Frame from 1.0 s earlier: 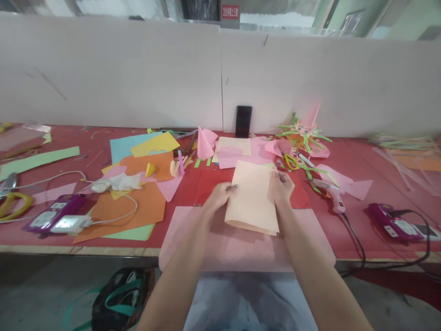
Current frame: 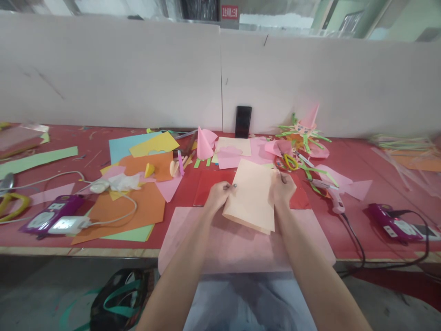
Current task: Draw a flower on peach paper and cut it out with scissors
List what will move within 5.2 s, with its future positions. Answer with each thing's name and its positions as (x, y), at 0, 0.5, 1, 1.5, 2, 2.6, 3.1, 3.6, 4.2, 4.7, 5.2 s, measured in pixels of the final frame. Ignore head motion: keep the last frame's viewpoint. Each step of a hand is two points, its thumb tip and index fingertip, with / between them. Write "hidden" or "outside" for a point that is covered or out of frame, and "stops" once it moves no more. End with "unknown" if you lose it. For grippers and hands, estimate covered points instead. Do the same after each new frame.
peach paper sheet: (251, 196) (250, 194) (251, 192) (253, 190) (253, 190) (253, 190) (252, 209) (251, 212) (250, 221) (253, 227) (255, 216)
left hand: (236, 186)/(232, 192) (238, 187)/(233, 194) (236, 188)/(232, 191) (236, 184)/(229, 191) (236, 184)/(225, 192) (233, 179)/(226, 192) (238, 182)/(237, 187) (234, 181)/(232, 183) (229, 175)/(232, 181) (239, 188)/(240, 190) (243, 180)/(242, 184)
right hand: (278, 172)/(276, 173) (279, 172)/(276, 174) (282, 172)/(279, 174) (284, 172)/(281, 174) (284, 172)/(282, 174) (285, 172)/(282, 174) (267, 174)/(265, 177) (262, 175)/(261, 176) (258, 178)/(257, 180) (254, 182)/(254, 184) (252, 175)/(252, 178)

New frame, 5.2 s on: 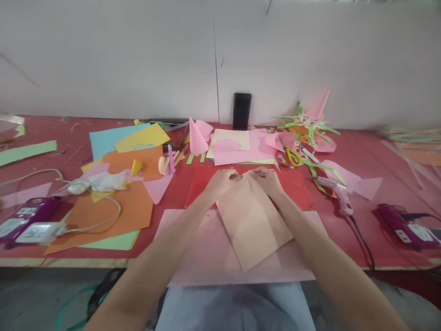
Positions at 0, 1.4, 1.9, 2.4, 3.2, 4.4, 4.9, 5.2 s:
left hand: (240, 179)/(240, 183) (242, 179)/(242, 186) (243, 178)/(242, 186) (243, 178)/(243, 186) (243, 179)/(243, 186) (243, 179)/(243, 186) (238, 182)/(227, 188) (229, 177)/(225, 186)
right hand: (250, 173)/(250, 176) (251, 176)/(252, 180) (251, 175)/(252, 181) (252, 175)/(252, 180) (251, 175)/(252, 180) (251, 176)/(251, 181) (259, 173)/(259, 175) (261, 172)/(261, 174)

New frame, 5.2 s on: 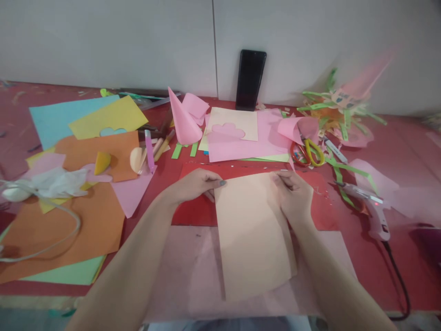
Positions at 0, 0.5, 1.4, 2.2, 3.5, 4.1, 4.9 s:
peach paper sheet: (254, 233) (256, 219) (248, 217) (251, 221) (249, 211) (247, 204) (251, 198)
left hand: (228, 183)/(223, 193) (215, 160)/(221, 157) (230, 179)/(230, 178) (232, 192)/(230, 186) (233, 191)/(232, 191) (228, 189)/(229, 192) (229, 186)/(216, 197)
right hand: (273, 177)/(272, 178) (277, 171)/(275, 173) (279, 176)/(276, 175) (280, 176)/(276, 174) (286, 176)/(280, 173) (291, 175)/(286, 171) (297, 174)/(292, 172)

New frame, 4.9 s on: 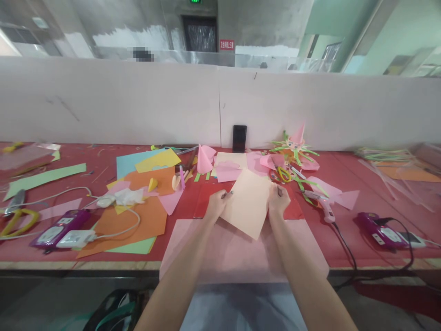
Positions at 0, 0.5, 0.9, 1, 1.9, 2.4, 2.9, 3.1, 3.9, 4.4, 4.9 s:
peach paper sheet: (247, 203) (252, 200) (250, 204) (250, 208) (244, 195) (233, 176) (240, 177) (243, 176) (244, 189) (245, 191) (246, 192)
pink-purple pen: (182, 177) (182, 177) (182, 177) (182, 177) (182, 177) (182, 177) (182, 177) (182, 177) (182, 177) (183, 178) (196, 177)
left hand: (232, 193)/(224, 201) (231, 196)/(231, 199) (231, 193)/(231, 200) (231, 193)/(232, 201) (227, 189)/(224, 196) (225, 188)/(221, 187) unknown
right hand: (274, 186)/(273, 186) (281, 186)/(279, 186) (279, 186)/(277, 186) (275, 185)/(274, 186) (276, 183)/(264, 182) (259, 189)/(253, 194) (258, 189)/(259, 195) (262, 187)/(265, 196) (268, 194)/(268, 183) (270, 197)/(270, 186) (271, 197)/(272, 186)

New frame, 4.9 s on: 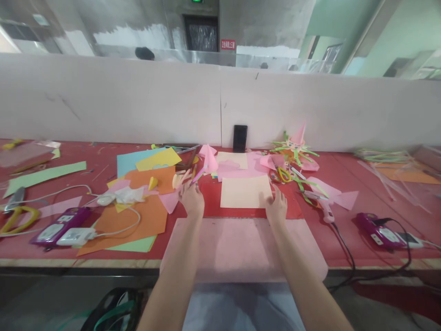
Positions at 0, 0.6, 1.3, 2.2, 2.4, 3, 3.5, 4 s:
pink-purple pen: (197, 177) (252, 190) (268, 196) (257, 183) (253, 184) (257, 182) (248, 184) (262, 183)
left hand: (195, 187)/(199, 182) (238, 197)/(245, 194) (236, 201)/(243, 197) (238, 205)/(244, 198) (239, 205)/(241, 201) (237, 205)/(243, 200) (234, 200)/(240, 199) (253, 223)/(246, 208)
right hand: (271, 197)/(272, 186) (257, 195)/(251, 192) (266, 191)/(262, 194) (250, 181)/(250, 188) (247, 181)/(250, 190) (251, 180)/(251, 186) (242, 186)/(241, 190) (255, 180)/(255, 183)

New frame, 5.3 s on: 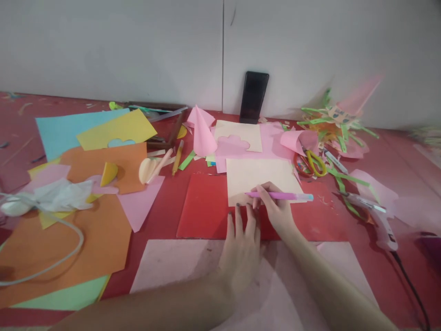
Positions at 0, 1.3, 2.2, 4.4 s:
pink-purple pen: (278, 196) (266, 198) (270, 196) (167, 169)
white pen: (336, 163) (336, 163) (336, 163) (307, 222)
left hand: (262, 239)/(258, 215) (249, 240)/(247, 213) (246, 238)/(248, 213) (270, 215)/(267, 183)
right hand: (261, 187)/(256, 193) (249, 196)/(254, 205) (250, 191)/(250, 195) (295, 211)/(307, 213)

